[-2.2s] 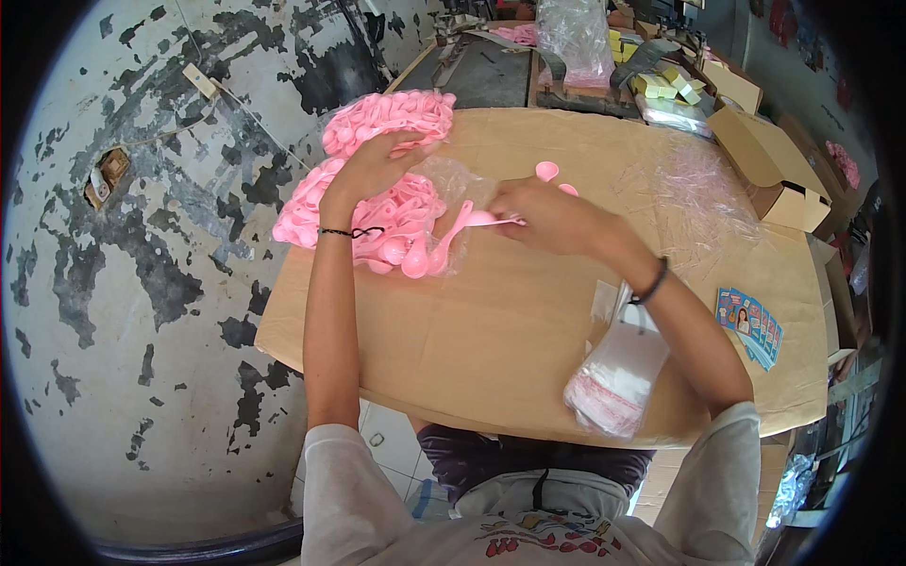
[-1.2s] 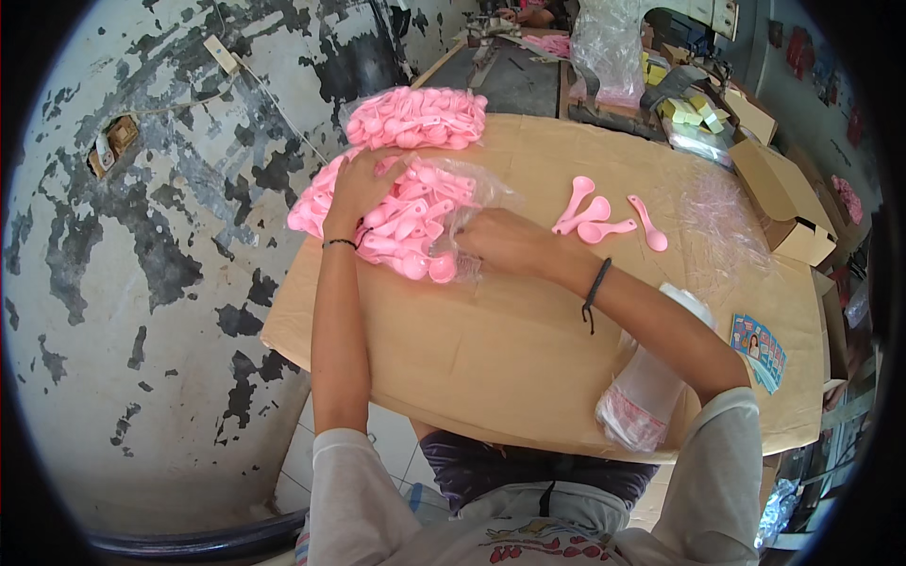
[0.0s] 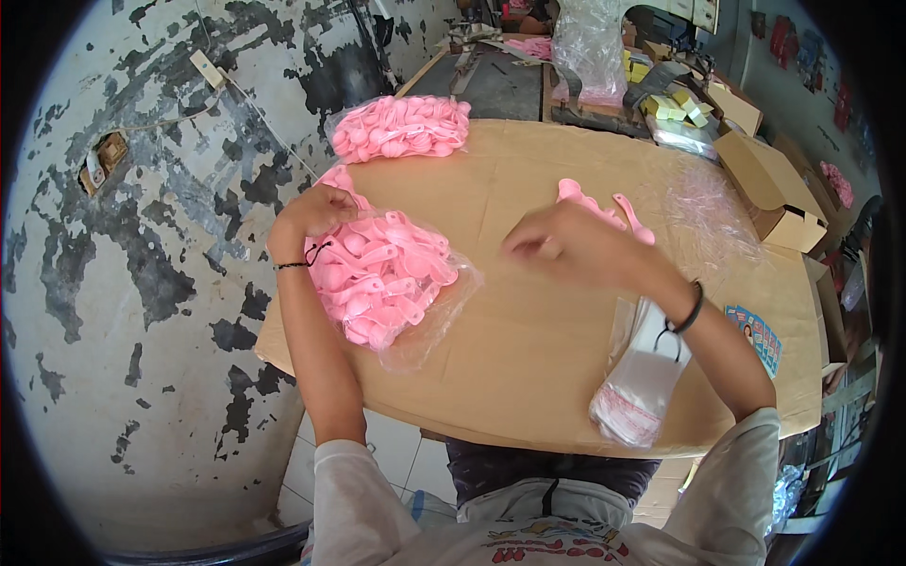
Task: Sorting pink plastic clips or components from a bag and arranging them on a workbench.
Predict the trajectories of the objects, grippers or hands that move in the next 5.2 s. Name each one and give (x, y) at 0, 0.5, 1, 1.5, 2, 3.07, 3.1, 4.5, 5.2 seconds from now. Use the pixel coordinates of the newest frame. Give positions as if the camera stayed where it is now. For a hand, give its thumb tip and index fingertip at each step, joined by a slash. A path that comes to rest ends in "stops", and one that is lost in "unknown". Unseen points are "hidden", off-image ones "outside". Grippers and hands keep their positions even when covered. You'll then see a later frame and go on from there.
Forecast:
open clear bag of pink spoons: (377, 269) (361, 283) (367, 284) (365, 282) (361, 282) (370, 278) (365, 279) (359, 280) (365, 285)
bunch of pink spoons: hidden hidden (563, 230) (617, 224) (617, 224) hidden hidden hidden hidden
left hand: (357, 216)/(347, 218) (342, 236)/(332, 232) (383, 223)/(383, 218) (374, 225)/(378, 223) (379, 220)/(376, 219) (375, 219)/(373, 225) (376, 218)/(374, 224) (379, 222)/(370, 234) (369, 224)/(362, 234)
right hand: (523, 266)/(507, 249) (455, 283)/(446, 265) (590, 239)/(569, 219) (446, 268)/(429, 255) (446, 273)/(449, 273) (478, 313)/(468, 278) (466, 318)/(458, 284) (441, 282)/(446, 278) (583, 229)/(580, 227)

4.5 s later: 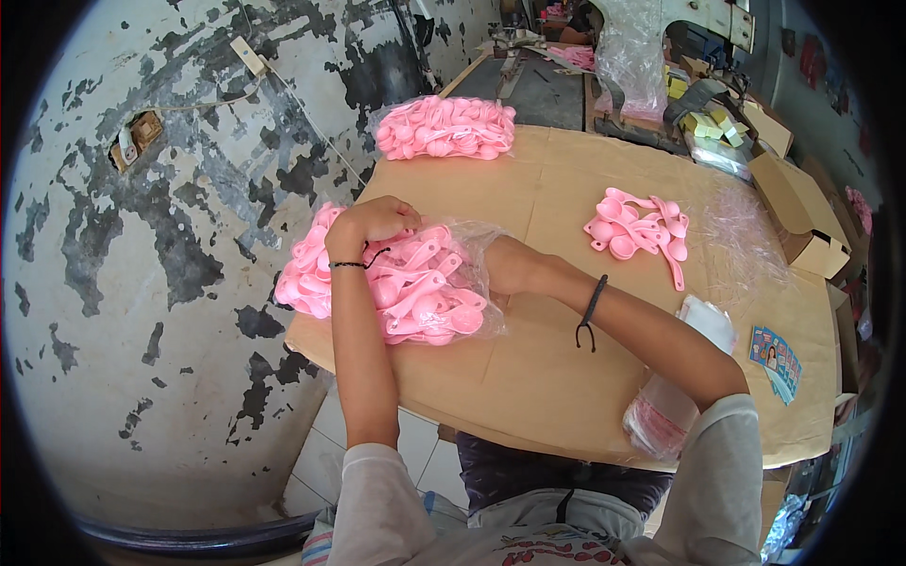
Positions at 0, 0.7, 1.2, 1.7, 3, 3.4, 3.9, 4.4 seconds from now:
bunch of pink spoons: hidden (591, 212) (525, 273) hidden hidden hidden hidden hidden
bunch of pink spoons: hidden hidden hidden hidden (481, 275) (532, 241) (617, 206) hidden
right hand: (477, 287)/(481, 283) (621, 242)/(617, 240) (553, 279)/(545, 268) (490, 284)/(497, 279) (496, 284)/(477, 266) (568, 230)/(551, 208) (625, 208)/(621, 193) (480, 322)/(488, 307)

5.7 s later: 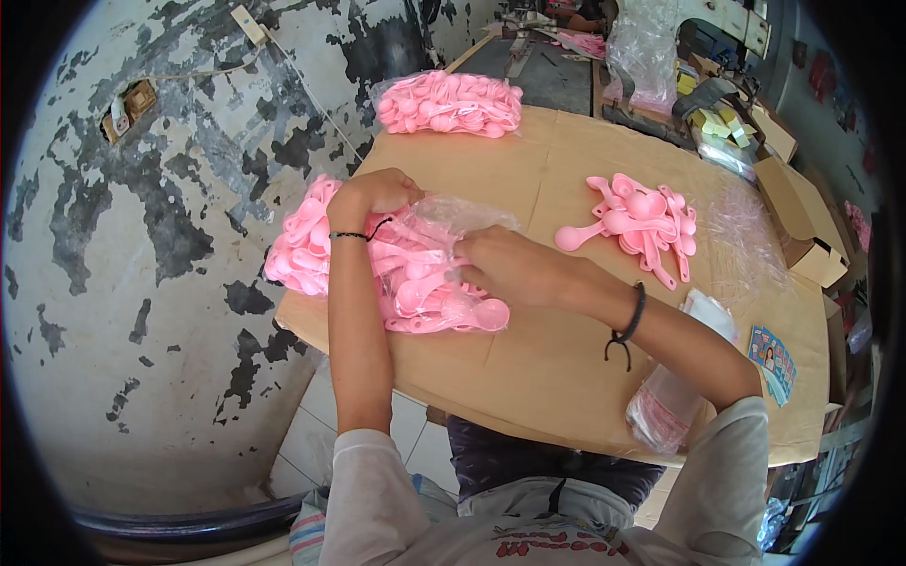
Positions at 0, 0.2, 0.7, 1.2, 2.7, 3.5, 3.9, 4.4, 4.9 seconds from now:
bunch of pink spoons: hidden hidden hidden hidden hidden (594, 198) (614, 194) hidden hidden
bunch of pink spoons: hidden hidden hidden hidden hidden hidden hidden (484, 292) (628, 195)
right hand: (462, 273)/(467, 265) (493, 239)/(490, 238) (585, 227)/(580, 215) (471, 271)/(471, 270) (500, 299)/(493, 290) (632, 217)/(625, 210) (492, 320)/(477, 306) (503, 300)/(500, 290) (626, 211)/(613, 192)

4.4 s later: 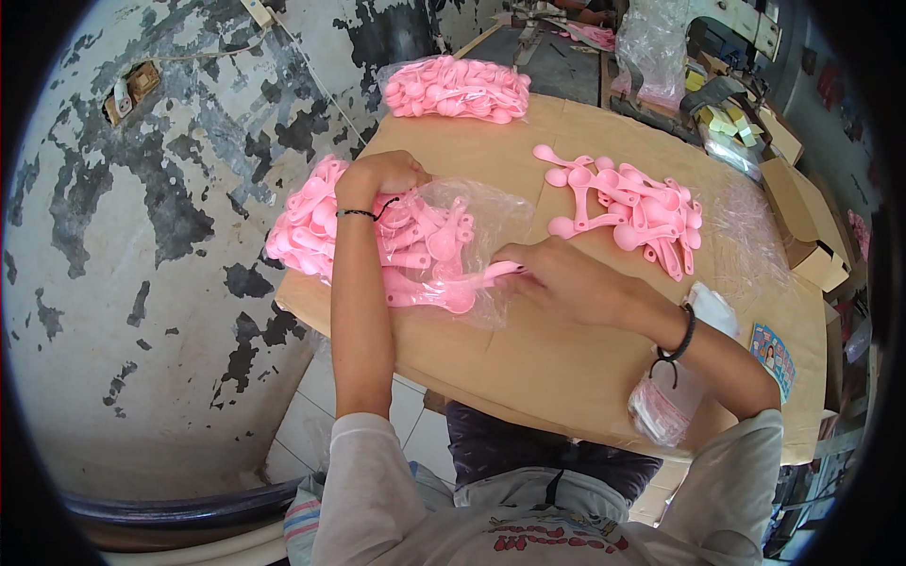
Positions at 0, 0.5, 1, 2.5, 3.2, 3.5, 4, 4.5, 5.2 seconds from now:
open clear bag of pink spoons: (396, 241) (398, 240) (394, 240) (395, 235) (396, 235) (397, 231) (394, 235) (376, 241) (393, 238)
bunch of pink spoons: (488, 276) (637, 183) hidden hidden hidden hidden hidden hidden hidden
left hand: (425, 179)/(407, 184) (428, 180)/(417, 182) (425, 181)/(414, 184) (419, 182)/(423, 182) (428, 174)/(424, 176) (427, 176)/(428, 176) (426, 172)/(422, 175) (330, 157)/(320, 155) (352, 161)/(349, 163)
right hand: (508, 285)/(504, 275) (634, 200)/(622, 180) (464, 297)/(458, 280) (488, 265)/(473, 247) (504, 260)/(498, 243) (456, 248)/(449, 229) (632, 258)/(633, 242) (473, 265)/(455, 249) (546, 254)/(540, 234)

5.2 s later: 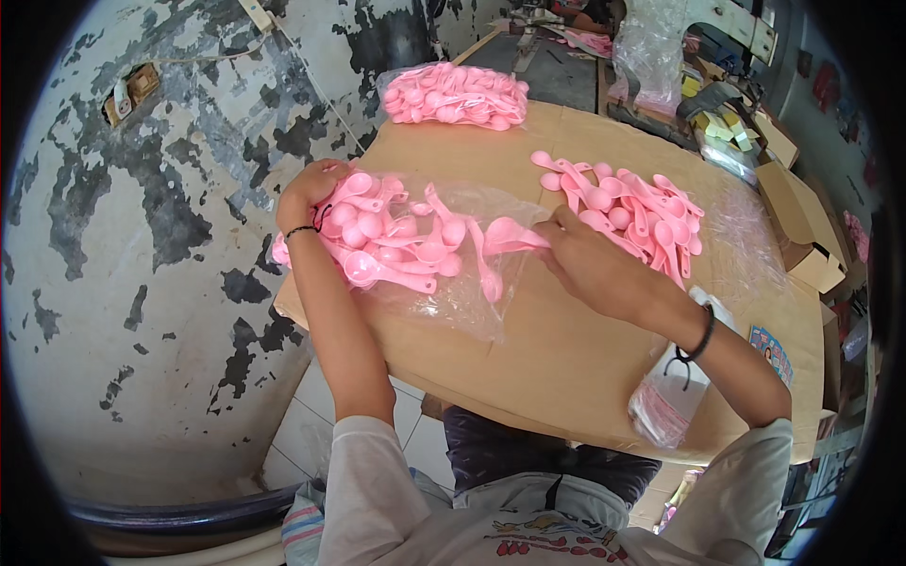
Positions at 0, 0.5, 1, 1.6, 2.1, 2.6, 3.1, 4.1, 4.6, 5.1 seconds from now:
bunch of pink spoons: (515, 236) (631, 225) hidden hidden hidden hidden hidden hidden hidden hidden
left hand: (352, 167)/(349, 169) (349, 169)/(343, 177) (350, 176)/(343, 185) (354, 173)/(345, 183) (364, 174)/(349, 189) stops
right hand: (546, 260)/(539, 239) (630, 243)/(615, 216) (488, 272)/(487, 256) (645, 292)/(630, 268) (518, 280)/(495, 257) (562, 285)/(551, 269) (547, 273)/(525, 254) (646, 216)/(632, 190) (474, 311)/(463, 284) (603, 276)/(610, 278)

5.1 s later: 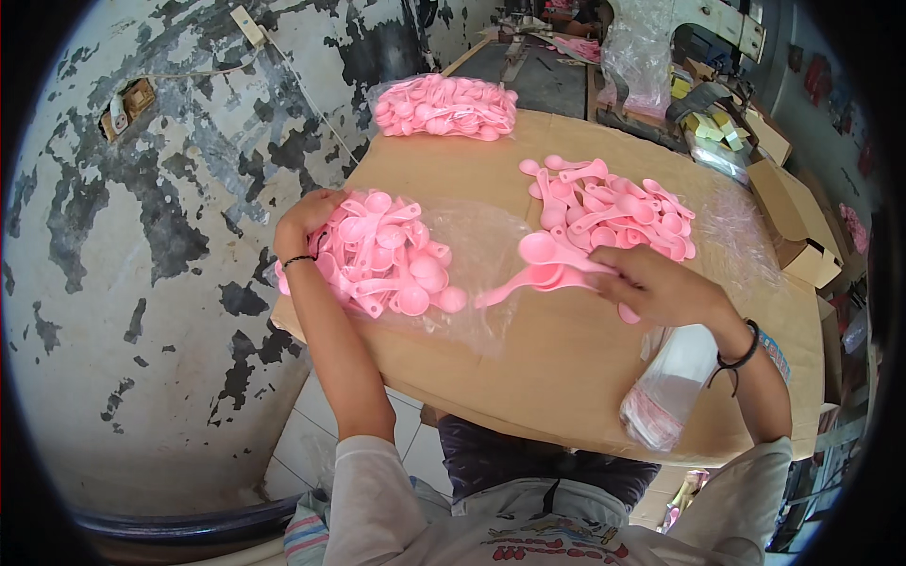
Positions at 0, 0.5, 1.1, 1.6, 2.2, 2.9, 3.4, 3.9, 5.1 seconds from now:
bunch of pink spoons: (555, 265) (606, 179) hidden hidden hidden hidden hidden hidden hidden
bunch of pink spoons: hidden hidden hidden hidden hidden (500, 255) (606, 166) (573, 186) hidden
right hand: (591, 283)/(599, 285) (641, 210)/(642, 211) (481, 313)/(495, 304) (539, 317)/(560, 293) (497, 302)/(474, 277) (508, 268)/(501, 244) (616, 171)/(616, 173) (521, 291)/(528, 283) (500, 302)/(475, 276)

